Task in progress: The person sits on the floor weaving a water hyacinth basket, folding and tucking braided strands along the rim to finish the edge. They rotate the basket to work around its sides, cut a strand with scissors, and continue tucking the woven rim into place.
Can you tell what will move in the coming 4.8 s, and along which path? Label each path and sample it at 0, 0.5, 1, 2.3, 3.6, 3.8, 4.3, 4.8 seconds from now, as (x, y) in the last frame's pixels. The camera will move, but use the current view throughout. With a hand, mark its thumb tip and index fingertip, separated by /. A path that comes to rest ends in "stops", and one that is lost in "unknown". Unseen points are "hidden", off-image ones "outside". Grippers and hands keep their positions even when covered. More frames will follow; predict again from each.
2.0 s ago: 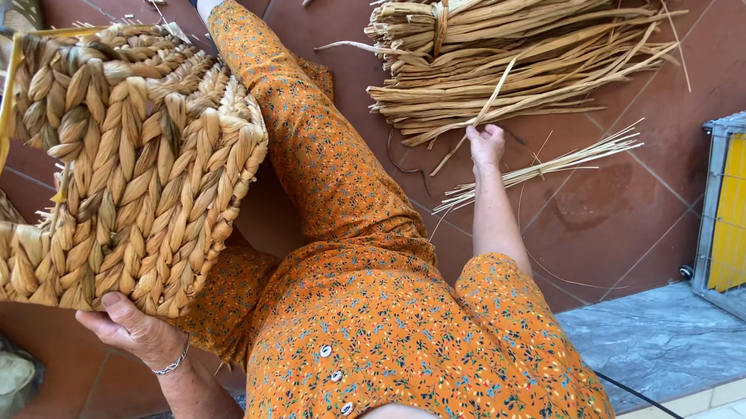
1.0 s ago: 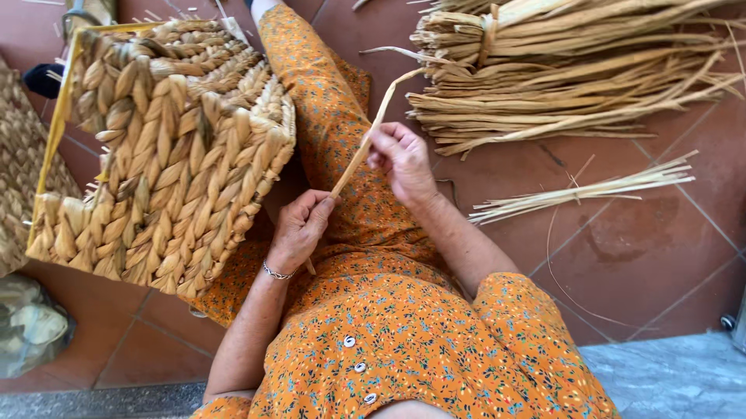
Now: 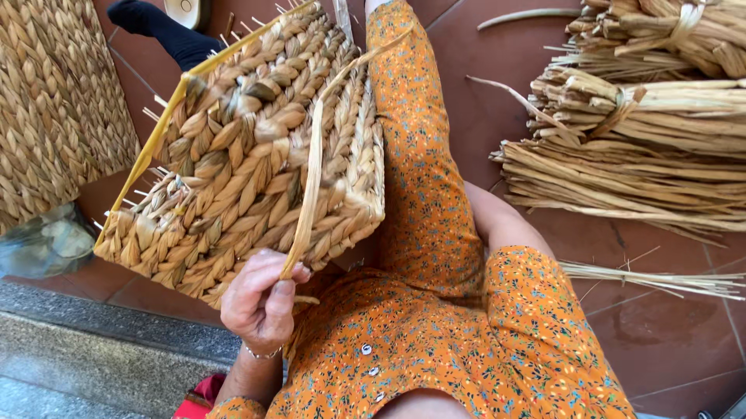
woven water hyacinth basket: (251, 163) (227, 132) (210, 117) (226, 152) (198, 146) (188, 150) (269, 212) (288, 230)
single water hyacinth strand: (310, 192) (280, 146) (193, 118) (199, 167) (202, 152) (231, 156) (393, 204) (515, 189)
large black scissors: hidden hidden (382, 32) (390, 19) outside outside (721, 150) (701, 195)
pale flat leaf strip: (343, 17) (343, 17) (343, 17) (343, 17) (344, 27) (398, 50) (565, 147) (582, 191)
left hand: (287, 275)/(291, 266) (253, 231)/(253, 224) (180, 215)/(190, 210) (146, 274)/(159, 266) (168, 246)/(173, 236) (203, 236)/(207, 227) (349, 240)/(350, 236) (486, 235)/(493, 192)
right hand: (427, 119)/(425, 116) (441, 110)/(441, 110) (500, 75)/(497, 78) (367, 44)/(399, 12) outside outside (731, 118)/(731, 151) (737, 177)/(724, 199)

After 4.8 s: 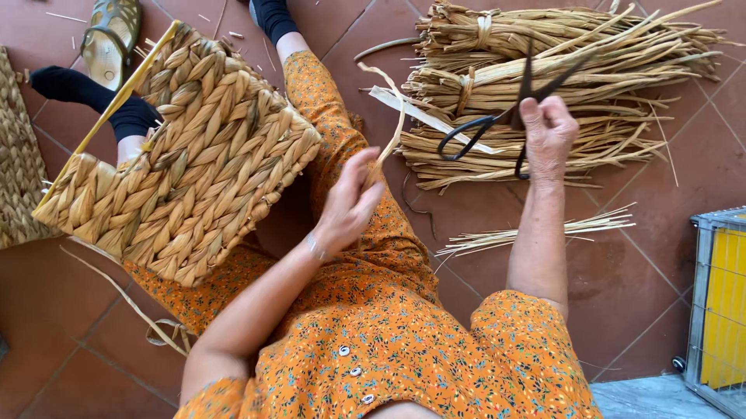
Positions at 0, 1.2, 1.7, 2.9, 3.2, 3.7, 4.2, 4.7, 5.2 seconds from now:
single water hyacinth strand: (392, 140) (403, 102) (389, 137) (438, 199) (446, 142) (430, 160) (382, 144) (379, 157) (384, 167)
large black scissors: (516, 116) (433, 117) (414, 142) (480, 156) (544, 113) (521, 126) (433, 193) (406, 202) (415, 185)
pale flat leaf strip: (431, 121) (489, 153) stops
left hand: (384, 186)/(377, 147) (404, 174)/(408, 163) (383, 184)/(389, 169) (403, 204)/(405, 202) (401, 161)/(409, 171) (388, 187)/(399, 174) (356, 178)/(373, 177) (356, 186)/(371, 186) (354, 193)/(366, 193)
right hand: (526, 95)/(535, 119) (410, 162)/(444, 114) (424, 176)/(419, 145) (488, 189)/(486, 159) (545, 111)/(556, 92) (507, 127)/(529, 106) (514, 192)/(430, 194) (488, 186)/(403, 206) (499, 176)/(412, 191)

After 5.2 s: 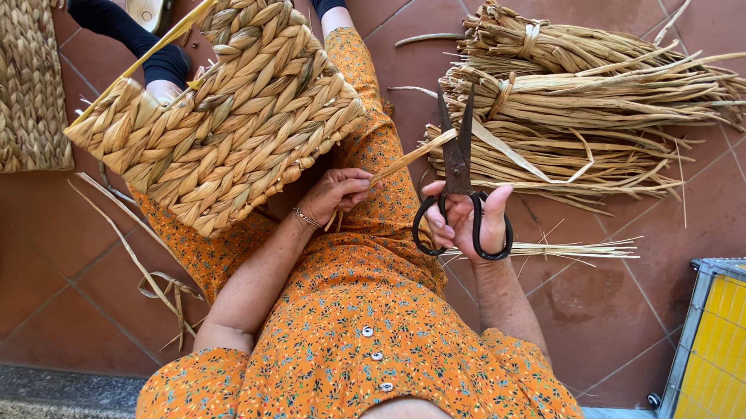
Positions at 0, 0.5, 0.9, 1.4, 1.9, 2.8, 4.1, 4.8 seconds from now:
woven water hyacinth basket: (227, 114) (227, 114) (227, 114) (227, 114) (227, 114) (227, 114) (260, 92) (258, 90)
single water hyacinth strand: (402, 162) (389, 156) (404, 127) (439, 125) (458, 126) (450, 91) (353, 79) (315, 68)
large black scissors: (458, 177) (493, 168) (514, 136) (491, 109) stops
left hand: (368, 182)/(380, 184) (362, 176)/(373, 178) (391, 145)/(396, 146) (431, 146)/(430, 141) (430, 152)/(432, 156) (368, 191)/(373, 190) (193, 129)/(151, 106) (286, 51)/(290, 59)
right hand: (516, 189)/(427, 189) (534, 172)/(462, 169) (488, 137)/(525, 118) (481, 120)/(481, 120) (491, 89)/(483, 81) (482, 50)/(474, 38) (357, 83)/(360, 77) (325, 79)/(315, 57)

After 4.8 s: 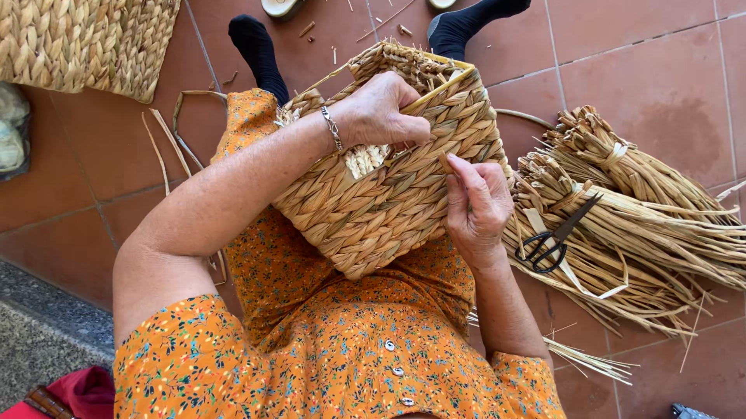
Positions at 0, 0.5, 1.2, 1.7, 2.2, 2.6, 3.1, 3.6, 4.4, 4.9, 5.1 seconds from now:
woven water hyacinth basket: (390, 163) (395, 161) (392, 162) (391, 162) (388, 161) (383, 161) (381, 161) (385, 160) (382, 153) stops
single water hyacinth strand: (446, 162) (455, 148) (439, 143) (453, 152) (439, 145) (443, 147) (453, 146) (457, 164) (437, 171) (408, 120) (404, 120)
left hand: (424, 134)/(420, 136) (429, 141)/(436, 128) (430, 141)/(446, 130) (426, 141)/(441, 135) (428, 133)/(442, 133) (422, 140)/(443, 126) (413, 137)/(419, 131) (403, 145)/(411, 140) (413, 143)/(421, 129) (418, 145)/(412, 117) (418, 140)/(420, 121)
right hand: (449, 172)/(453, 156) (457, 160)/(461, 143) (450, 162)/(448, 143) (453, 163)/(455, 150) (453, 164)/(450, 141) (448, 148)/(455, 144) (462, 158)/(468, 144) (474, 201)/(462, 187) (463, 184)/(474, 195) (407, 112)/(427, 129) (407, 106)/(429, 114)

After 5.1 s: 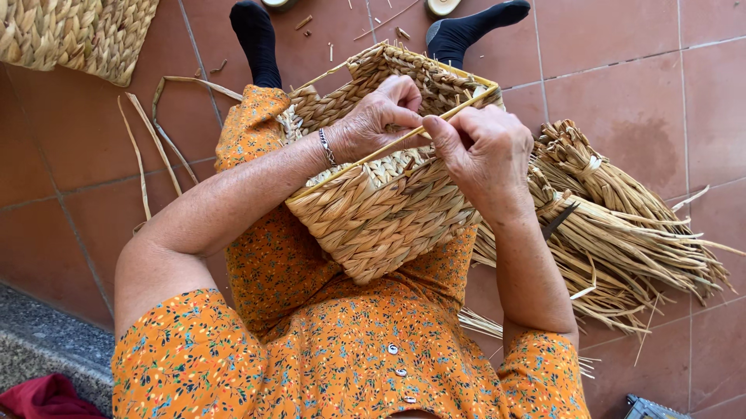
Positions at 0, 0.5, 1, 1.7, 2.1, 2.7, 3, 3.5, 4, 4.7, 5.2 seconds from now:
woven water hyacinth basket: (394, 161) (397, 165) (399, 162) (400, 163) (404, 165) (403, 170) (402, 171) (401, 171) (401, 171) (401, 170) (408, 172)
single water hyacinth strand: (417, 132) (447, 151) (449, 153) (438, 178) (440, 193) (427, 192) (421, 206) (424, 206) (416, 218) (413, 222) (433, 232)
left hand: (426, 150)/(428, 132) (426, 131)/(433, 129) (426, 144)/(427, 132) (423, 152)/(435, 140) (409, 131)/(434, 121) (418, 170)/(412, 162) (417, 172)/(411, 165) (437, 155)/(429, 150) (426, 172)/(418, 160) (415, 179)/(407, 170) (419, 189)/(444, 116)
right hand: (427, 120)/(446, 128) (451, 187)/(445, 165) (450, 188)/(441, 169) (448, 196)/(456, 203) (453, 226)/(452, 228) (419, 223)/(423, 238) (412, 251)/(422, 266) (417, 257)/(419, 264) (418, 226)/(414, 229) (406, 237)/(414, 248) (437, 248)/(435, 250)

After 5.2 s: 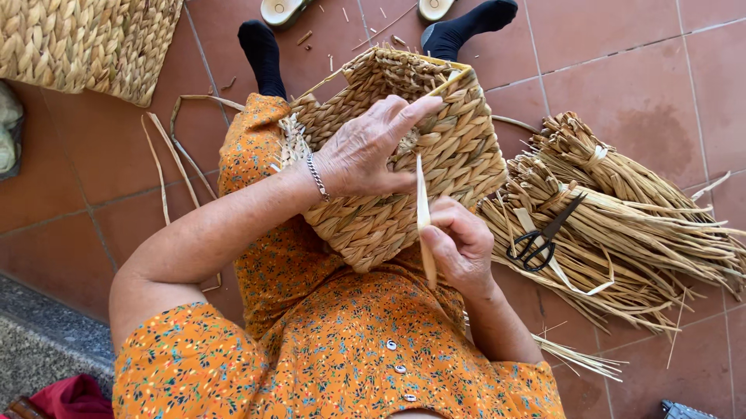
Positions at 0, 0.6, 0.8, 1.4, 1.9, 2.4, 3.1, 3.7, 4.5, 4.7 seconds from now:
woven water hyacinth basket: (396, 157) (392, 154) (391, 151) (389, 147) (389, 149) (388, 149) (390, 152) (392, 153) (392, 139) (391, 139)
single water hyacinth strand: (424, 215) (367, 74) (368, 72) (402, 109) (383, 110) (385, 114) (398, 123) (408, 154) (412, 212) (412, 207)
left hand: (410, 176)/(426, 98) (396, 100)/(400, 98) (369, 74)/(390, 77) (391, 107)/(401, 117) (371, 96)/(384, 80) (363, 84)/(359, 84) (405, 145)/(410, 131) (405, 132)/(416, 123) (407, 228)/(418, 199) (403, 240)/(417, 208)
right hand: (428, 231)/(427, 233) (419, 161)/(413, 137) (405, 161)/(411, 128) (402, 171)/(423, 134) (407, 179)/(413, 159) (405, 178)/(412, 160) (406, 179)/(411, 161) (416, 178)/(424, 182) (431, 266)/(436, 260) (426, 172)/(420, 156)

